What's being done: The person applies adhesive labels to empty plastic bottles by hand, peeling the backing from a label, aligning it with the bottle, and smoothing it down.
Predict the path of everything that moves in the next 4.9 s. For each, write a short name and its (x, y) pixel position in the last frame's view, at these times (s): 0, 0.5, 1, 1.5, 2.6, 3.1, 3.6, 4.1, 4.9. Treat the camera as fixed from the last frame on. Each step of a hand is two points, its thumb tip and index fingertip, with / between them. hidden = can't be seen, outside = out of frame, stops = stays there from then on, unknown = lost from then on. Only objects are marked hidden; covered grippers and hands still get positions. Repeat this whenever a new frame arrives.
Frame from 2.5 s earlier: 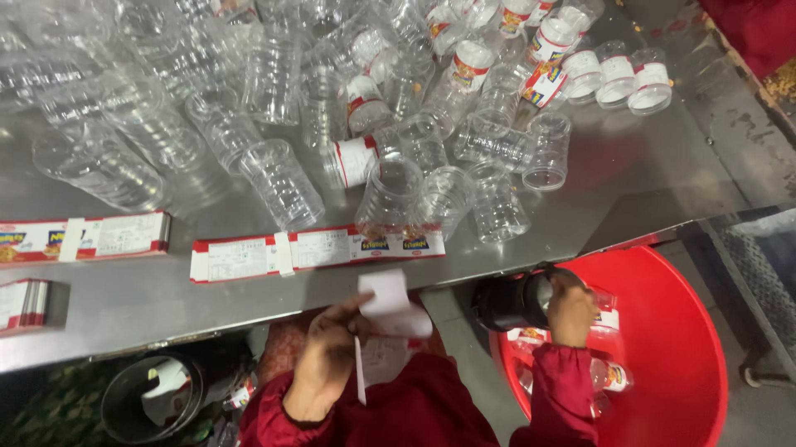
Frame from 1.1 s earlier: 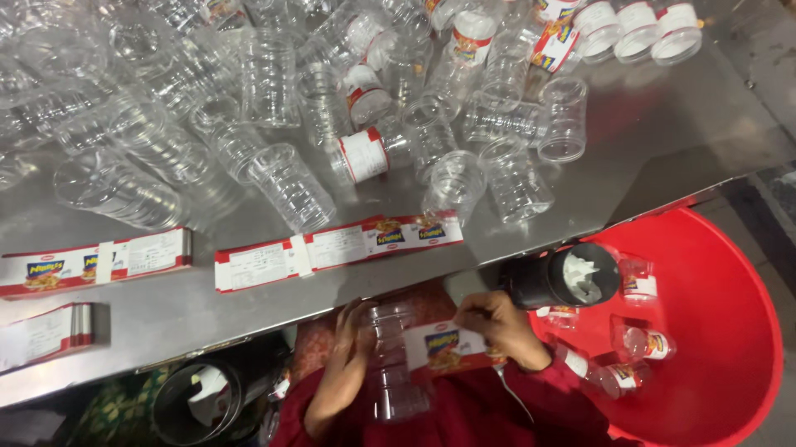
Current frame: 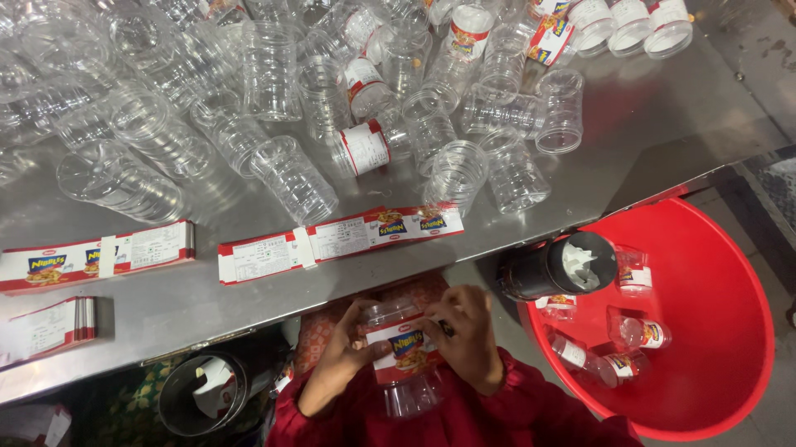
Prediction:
clear plastic bottle: (402, 358) (401, 326) (370, 282) (387, 298) (667, 296) hidden hidden hidden hidden
red and white label: (405, 349) (371, 302) (373, 317) (382, 302) (677, 291) hidden hidden hidden hidden
red and white label: (383, 231) (383, 231) (383, 231) (383, 231) (383, 231) (385, 234) (370, 238) (425, 229) (310, 388)
left hand: (390, 346)/(383, 305) (332, 310)/(349, 316) (320, 308)/(336, 312) (348, 331)/(358, 335) (382, 271)/(369, 242) (373, 255)/(370, 238) (370, 257)/(371, 245) (336, 256)/(341, 237) (352, 358)/(352, 349)
right hand: (418, 325)/(429, 315) (419, 332)/(408, 295) (424, 369)/(413, 332) (422, 318)/(409, 306) (688, 313)/(678, 303) (626, 267)/(626, 261) (433, 246)/(424, 237) (479, 222)/(487, 204) (353, 340)/(348, 335)

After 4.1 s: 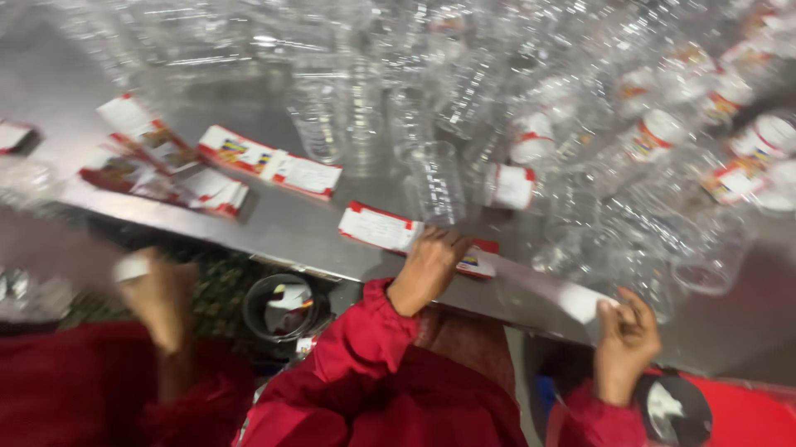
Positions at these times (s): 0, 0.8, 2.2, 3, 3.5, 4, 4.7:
red and white label: (541, 282) (395, 360) (471, 331) (482, 333) (476, 352) (501, 423) (542, 390)
white label backing paper: hidden hidden (491, 341) (546, 360) (684, 399) (698, 404) (698, 404)
left hand: (454, 263)/(467, 250) (436, 355)/(440, 348) (465, 362)/(462, 311) (455, 367)/(457, 320) (431, 345)/(450, 309) (460, 401)/(502, 413) (423, 211)/(441, 210)
right hand: (599, 304)/(617, 291) (442, 341)/(441, 334) (468, 369)/(474, 354) (560, 343)/(552, 352) (686, 400)/(685, 396) (517, 402)/(504, 357) (559, 363)/(548, 355)

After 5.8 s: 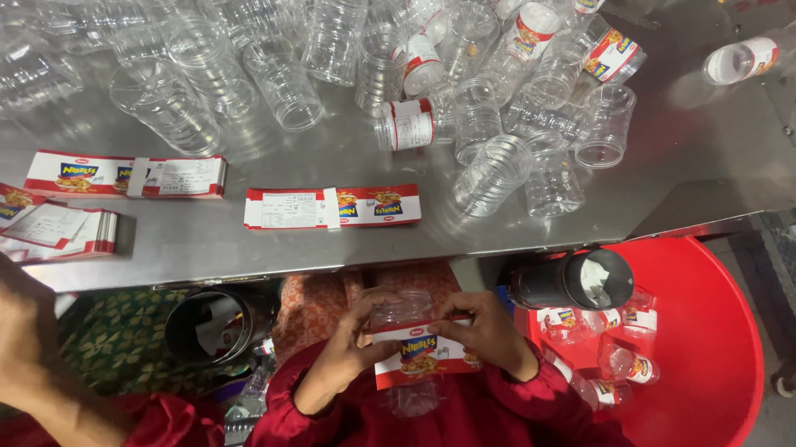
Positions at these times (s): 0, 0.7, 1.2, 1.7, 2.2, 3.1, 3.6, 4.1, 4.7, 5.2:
clear plastic bottle: (407, 353) (403, 354) (394, 331) (370, 263) (377, 289) (383, 293) (785, 302) hidden hidden hidden
red and white label: (420, 351) (415, 349) (399, 311) (383, 285) (385, 287) (390, 289) outside hidden hidden hidden
clear plastic bottle: (551, 181) (551, 181) (551, 181) (551, 181) (551, 181) (551, 181) (551, 181) (551, 181) (542, 211) (505, 181)
labeled plastic bottle: (413, 124) (413, 124) (413, 124) (413, 124) (413, 124) (413, 124) (413, 124) (413, 124) (422, 157) (410, 164)
left hand: (397, 351)/(400, 303) (394, 347)/(395, 303) (371, 305)/(373, 293) (330, 270)/(345, 268) (353, 293)/(360, 297) (372, 306)/(362, 330) (446, 298)/(437, 264) (466, 275)/(452, 236) (392, 200)/(393, 146) (375, 225)/(360, 179)
right hand: (432, 329)/(441, 328) (425, 325)/(437, 309) (439, 327)/(409, 291) (413, 315)/(421, 284) (423, 310)/(409, 296) (431, 291)/(440, 234) (781, 342)/(781, 330) (687, 315)/(692, 309) (495, 246)/(545, 216) (463, 221)/(501, 183)

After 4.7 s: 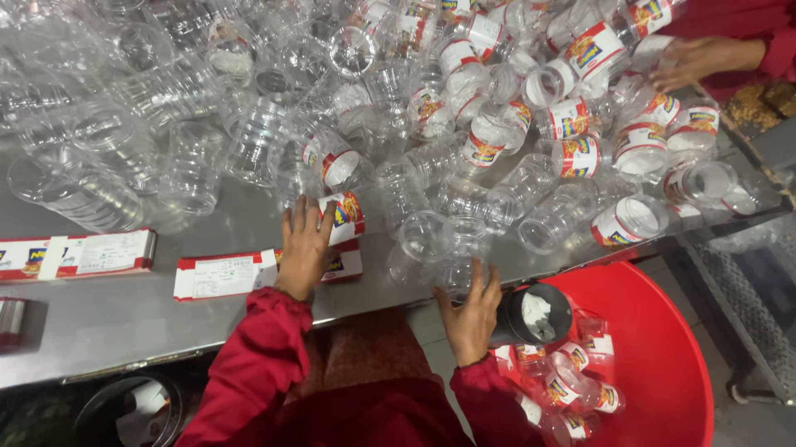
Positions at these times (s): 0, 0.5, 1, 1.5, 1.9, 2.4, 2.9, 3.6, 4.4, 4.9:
clear plastic bottle: (417, 246) (417, 246) (417, 246) (417, 246) (381, 235) (303, 190) (293, 195) stops
clear plastic bottle: (461, 257) (430, 230) (448, 233) (448, 233) (448, 233) (433, 221) (411, 231) stops
labeled plastic bottle: (341, 217) (293, 240) (418, 322) (592, 216) hidden hidden hidden hidden hidden hidden
banded stack of labels: (267, 269) (267, 269) (267, 269) (267, 269) (267, 269) (267, 269) (251, 268) (288, 288) (286, 303) (281, 281)
red and white label: hidden hidden hidden hidden hidden hidden hidden hidden (323, 291) (421, 215)
left hand: (335, 252)/(330, 201) (311, 282)/(291, 238) (404, 375)/(425, 366) (410, 292)/(383, 231) (395, 264)/(373, 243) (325, 217)/(300, 195) (290, 240)/(264, 212) (317, 311)/(315, 270) (298, 316)/(304, 272) (300, 295)/(284, 248)
right hand: (435, 290)/(476, 258) (402, 268)/(433, 231) (420, 323)/(440, 303) (574, 225)/(579, 219) (548, 143)/(551, 120) (411, 263)/(406, 240) (317, 300)/(312, 249) (358, 301)/(348, 277) (365, 297)/(365, 292) (469, 221)/(472, 216)

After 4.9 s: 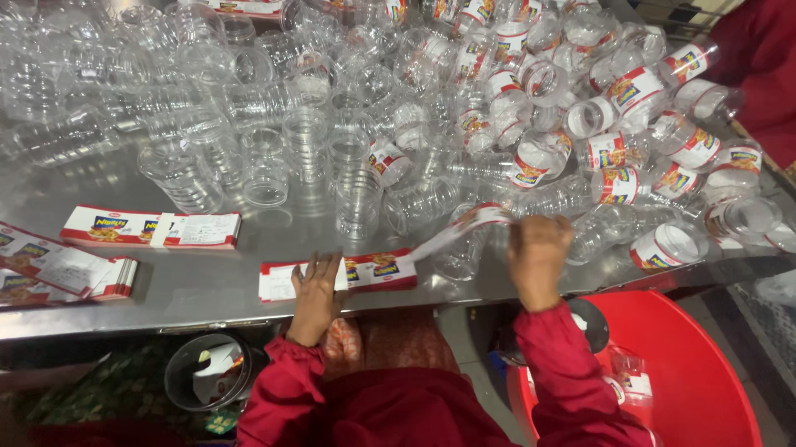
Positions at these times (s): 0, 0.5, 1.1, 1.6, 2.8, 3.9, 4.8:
red and white label: (463, 228) (402, 356) (394, 353) (389, 359) (355, 319) (361, 303) (371, 320)
white label backing paper: hidden hidden hidden hidden (393, 340) (388, 332) (571, 323)
left hand: (348, 296)/(339, 251) (392, 354)/(387, 342) (400, 359)/(405, 349) (394, 363)/(397, 349) (344, 336)/(333, 297) (378, 352)/(354, 304) (343, 342)/(348, 299)
right hand: (506, 236)/(509, 231) (404, 343)/(401, 327) (403, 350)/(404, 335) (402, 355)/(404, 337) (392, 352)/(396, 323) (390, 344)/(392, 346) (560, 325)/(558, 318)

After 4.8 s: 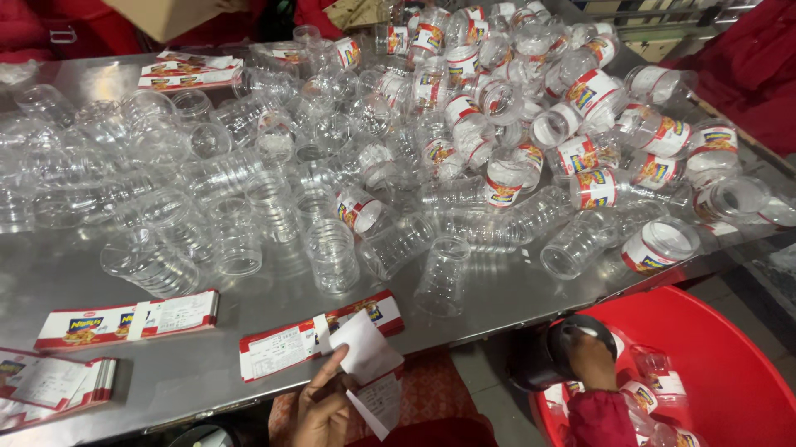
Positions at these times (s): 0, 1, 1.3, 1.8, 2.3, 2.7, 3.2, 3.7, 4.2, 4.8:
clear plastic bottle: (332, 255) (332, 255) (312, 289) (378, 418) (385, 446) outside (384, 443) (351, 378) (366, 396) (361, 405)
red and white label: (372, 371) (448, 357) (456, 346) (442, 396) outside outside (388, 434) (359, 399) (362, 402) (361, 408)
left hand: (345, 402)/(345, 353) (352, 281)/(325, 255) (312, 306)/(287, 309) (351, 385)/(357, 360) outside/(368, 388) outside/(368, 398) (366, 439)/(355, 408) (301, 412)/(315, 406) (335, 430)/(343, 437) (351, 436)/outside
right hand: (572, 336)/(568, 328) (444, 327)/(436, 325) (458, 317)/(451, 320) (441, 373)/(441, 371) (403, 426)/(414, 420) (399, 428)/(409, 417) (404, 414)/(395, 403) (392, 430)/(395, 394) (405, 422)/(381, 407) (391, 396)/(395, 338)

